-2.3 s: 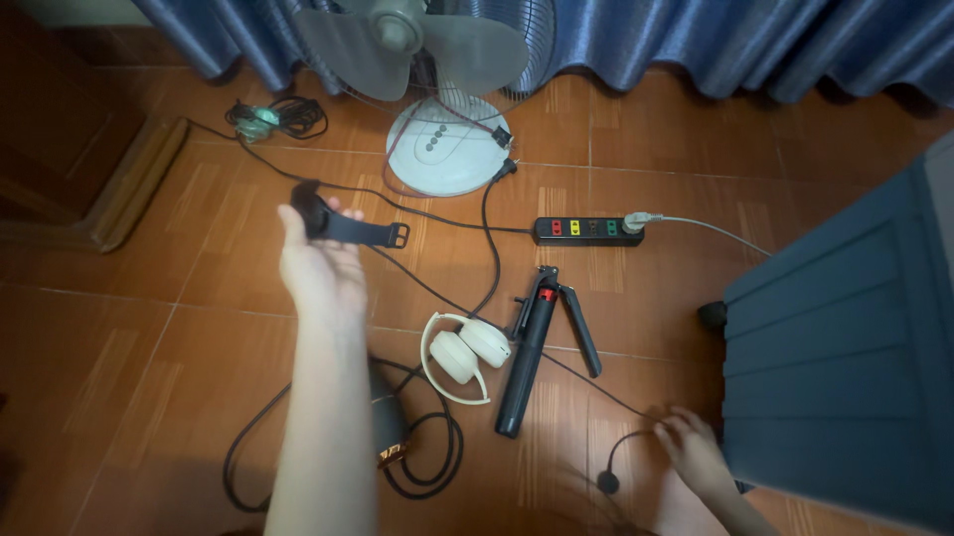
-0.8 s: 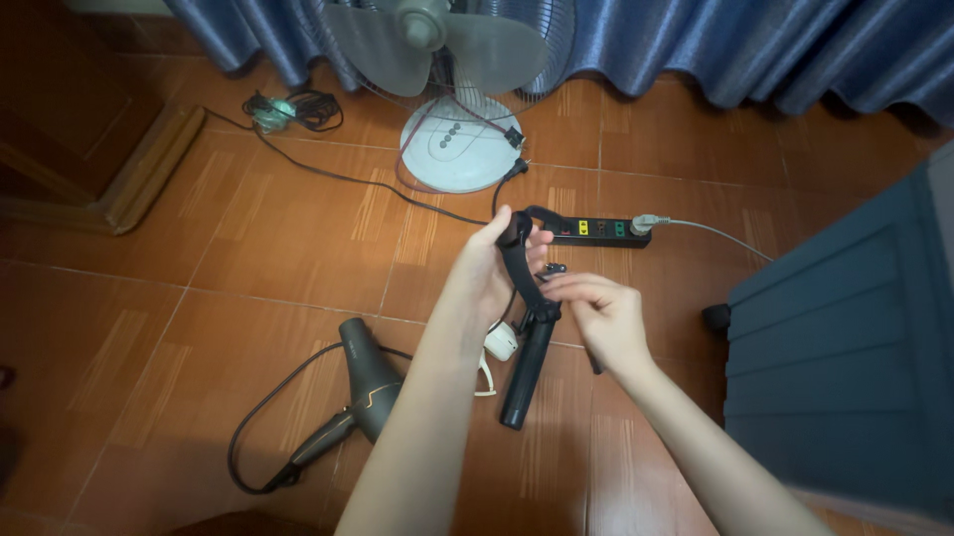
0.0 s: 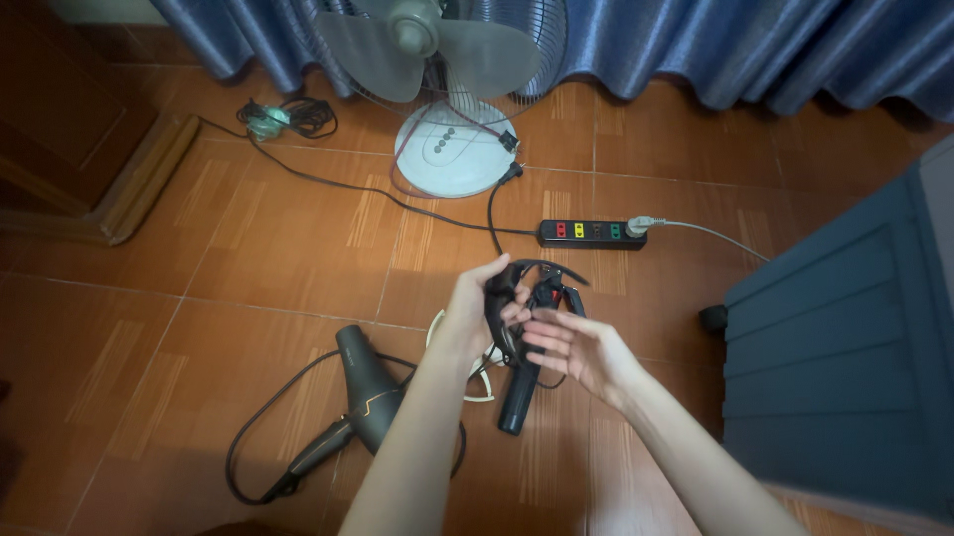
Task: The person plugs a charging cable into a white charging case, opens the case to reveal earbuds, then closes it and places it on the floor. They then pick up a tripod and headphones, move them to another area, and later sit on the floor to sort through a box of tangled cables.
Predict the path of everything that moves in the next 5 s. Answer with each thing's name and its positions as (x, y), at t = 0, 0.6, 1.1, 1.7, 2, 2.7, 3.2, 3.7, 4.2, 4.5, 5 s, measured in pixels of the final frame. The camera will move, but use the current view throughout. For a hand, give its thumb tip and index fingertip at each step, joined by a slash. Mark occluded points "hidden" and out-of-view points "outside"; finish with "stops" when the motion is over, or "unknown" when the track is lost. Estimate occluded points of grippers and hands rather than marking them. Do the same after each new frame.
black smartwatch: (504, 283) (510, 291) (517, 285) (540, 288) (562, 308) (573, 377) (563, 389) (552, 356) stops
black watch charging cable: (546, 372) (549, 371) (534, 336) (548, 356) (544, 381) (513, 374) (499, 379) (508, 377) (508, 377) hidden hidden
left hand: (501, 255)/(515, 284) (511, 268)/(520, 294) (507, 261)/(527, 278) (529, 269)/(537, 287) (516, 294)/(527, 293) (496, 329)/(468, 294) (481, 358)/(470, 330) (493, 361)/(467, 327) (517, 212)/(445, 191) (598, 118)/(471, 80) unknown
right hand: (563, 316)/(537, 315) (542, 304)/(536, 311) (563, 296)/(564, 283) (564, 273)/(548, 279) (567, 308)/(560, 297) (577, 377)/(579, 368) (571, 394)/(578, 375) (546, 360)/(561, 347) (523, 228)/(559, 204) (594, 162)/(632, 135) unknown

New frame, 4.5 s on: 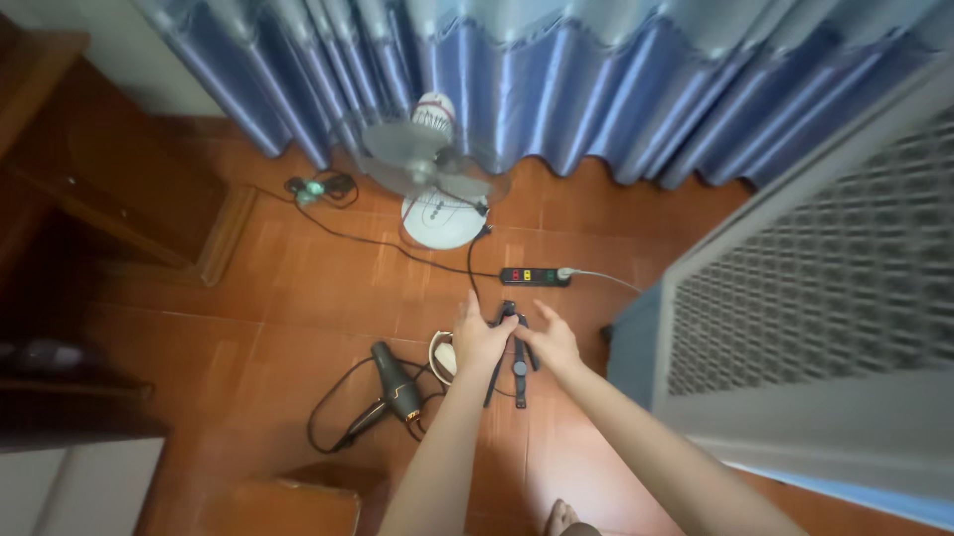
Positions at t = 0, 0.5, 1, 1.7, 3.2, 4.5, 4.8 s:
left hand: (516, 318)/(467, 289) (641, 387)/(573, 316) outside outside unknown
right hand: (517, 329)/(540, 303) (653, 406)/(688, 368) outside outside unknown

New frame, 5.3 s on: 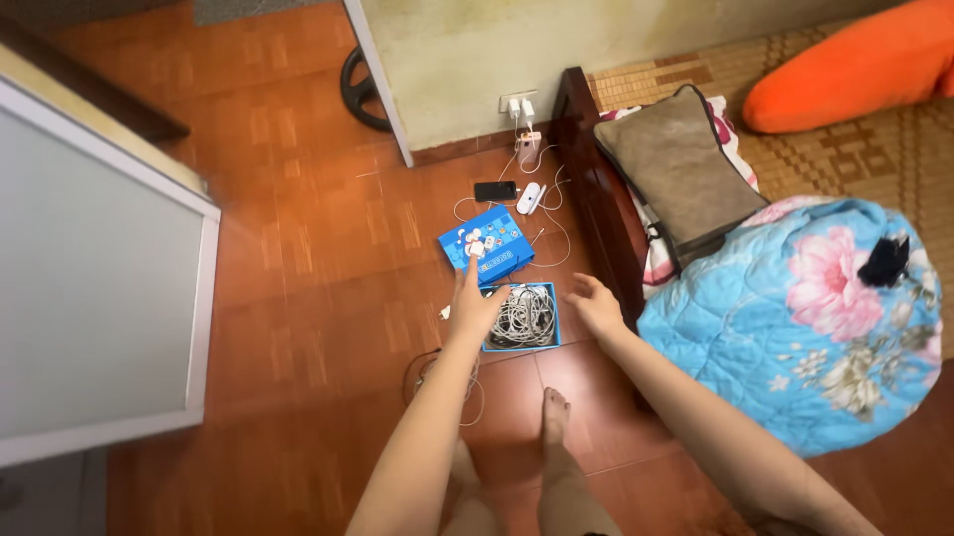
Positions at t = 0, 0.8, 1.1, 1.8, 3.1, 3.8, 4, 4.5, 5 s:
white USB charging cable: hidden hidden hidden hidden (501, 336) (498, 325) (480, 302) (506, 304) (498, 279)
left hand: (509, 287)/(470, 251) (530, 287)/(500, 256) (532, 283)/(508, 255) (488, 329)/(484, 315) (465, 331)/(461, 322) (487, 318)/(488, 324) (470, 296)/(475, 301) (491, 307)/(488, 305) (494, 297)/(502, 310)
right hand: (566, 297)/(578, 275) (562, 298)/(574, 283) (546, 295)/(560, 281) (507, 331)/(507, 316) (509, 335)/(510, 334) (503, 326)/(502, 320) (513, 323)/(512, 319) (523, 307)/(523, 311) (510, 285)/(507, 281)

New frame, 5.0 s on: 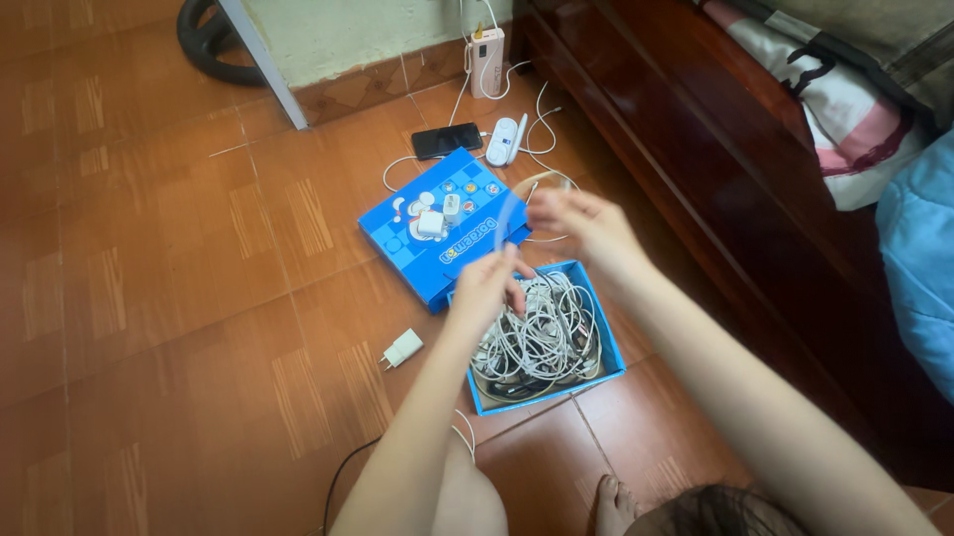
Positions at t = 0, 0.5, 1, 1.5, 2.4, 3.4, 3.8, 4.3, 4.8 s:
white USB charging cable: (514, 201) (415, 276) (513, 273) (498, 247) (373, 284) (459, 249) (471, 230) (461, 273) (489, 249)
left hand: (512, 246)/(531, 273) (338, 241)/(375, 238) (503, 246)/(516, 250) (510, 231)/(523, 256) (338, 253)/(360, 253) (415, 256)/(417, 261) (319, 264)/(331, 257) (396, 238)/(409, 233) (508, 241)/(510, 259)
right hand: (552, 202)/(537, 200) (539, 300)/(544, 299) (531, 267)/(531, 265) (533, 233)/(548, 186) (531, 309)/(522, 315) (583, 263)/(570, 261) (672, 240)/(662, 239) (601, 265)/(594, 264) (520, 262)/(513, 248)

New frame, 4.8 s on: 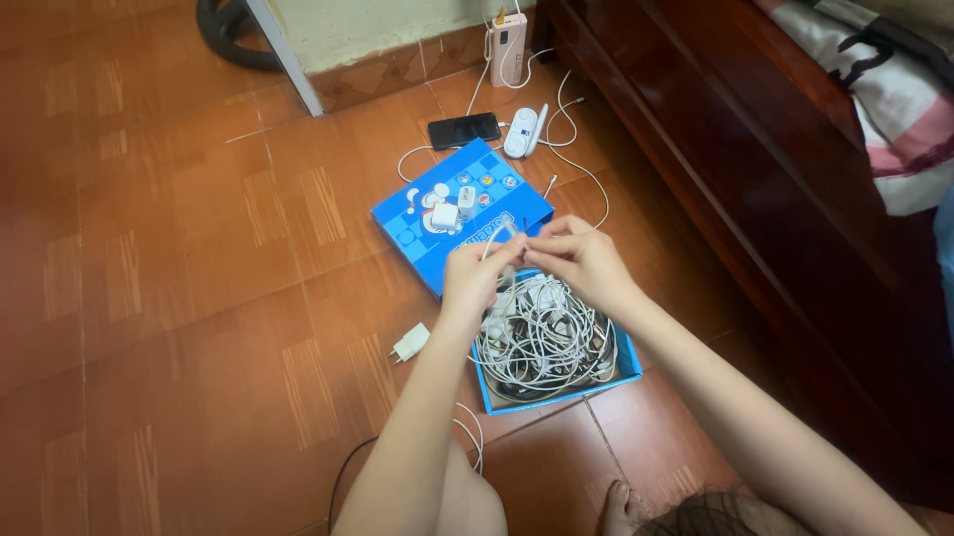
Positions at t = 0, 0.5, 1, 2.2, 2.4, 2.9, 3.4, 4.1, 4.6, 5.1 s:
white USB charging cable: (499, 246) (436, 263) (433, 275) (442, 280) (441, 280) (405, 281) (371, 299) (411, 288) (414, 296) (420, 288)
square white power adapter: hidden hidden hidden (520, 288) (517, 298) hidden hidden (520, 312) stops
small white power adapter: (490, 314) (490, 314) (490, 314) (490, 314) (490, 314) (490, 314) (493, 323) (498, 338) (505, 320) (476, 344)
left hand: (519, 238)/(521, 256) (474, 240)/(482, 252) (474, 251)/(481, 261) (484, 260)/(487, 268) (482, 259)/(486, 268) (438, 248)/(446, 254) (383, 260)/(400, 261) (442, 258)/(452, 262) (452, 270)/(458, 277) (460, 268)/(465, 273)
right hand: (531, 259)/(524, 245) (515, 265)/(516, 269) (502, 321)/(500, 288) (530, 271)/(523, 293) (518, 277)/(523, 299) (519, 302)/(526, 291) (503, 346)/(507, 324) (517, 346)/(507, 320) (524, 326)/(520, 304) (521, 362)/(524, 358)

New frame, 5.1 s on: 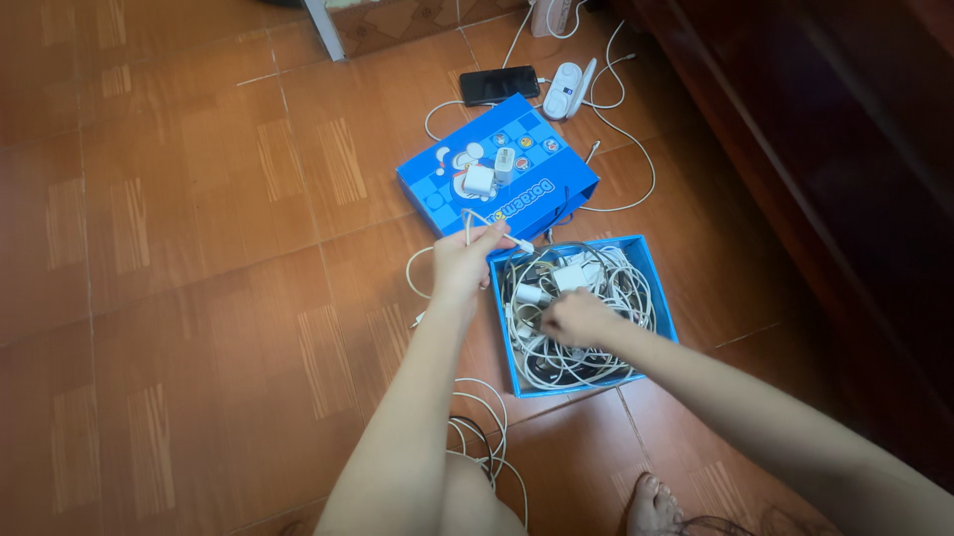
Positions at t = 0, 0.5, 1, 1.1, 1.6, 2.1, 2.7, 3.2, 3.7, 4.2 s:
white USB charging cable: (458, 244) (470, 263) (462, 269) (447, 267) (437, 258) (411, 259) (411, 258) (440, 247) (491, 254) (486, 248)
square white power adapter: (569, 277) (569, 277) (574, 293) (571, 296) (562, 299) hidden hidden hidden hidden hidden
rounded white two-pin power adapter: hidden hidden hidden hidden hidden hidden hidden (575, 300) (559, 268) (607, 254)
left hand: (502, 226)/(505, 233) (509, 259)/(511, 267) (502, 257)/(503, 272) (487, 248)/(490, 262) (471, 230)/(478, 240) (411, 233)/(429, 237) (410, 229)/(429, 236) (447, 220)/(464, 228) (495, 234)/(507, 246) (492, 233)/(503, 245)
right hand: (547, 331)/(550, 328) (546, 330)/(546, 314) (585, 301)/(583, 277) (583, 306)/(580, 282) (576, 282)/(572, 272) (562, 288)/(557, 268) (566, 302)/(551, 283) (571, 314)/(561, 285) (572, 254)/(557, 257) (622, 241)/(610, 240)

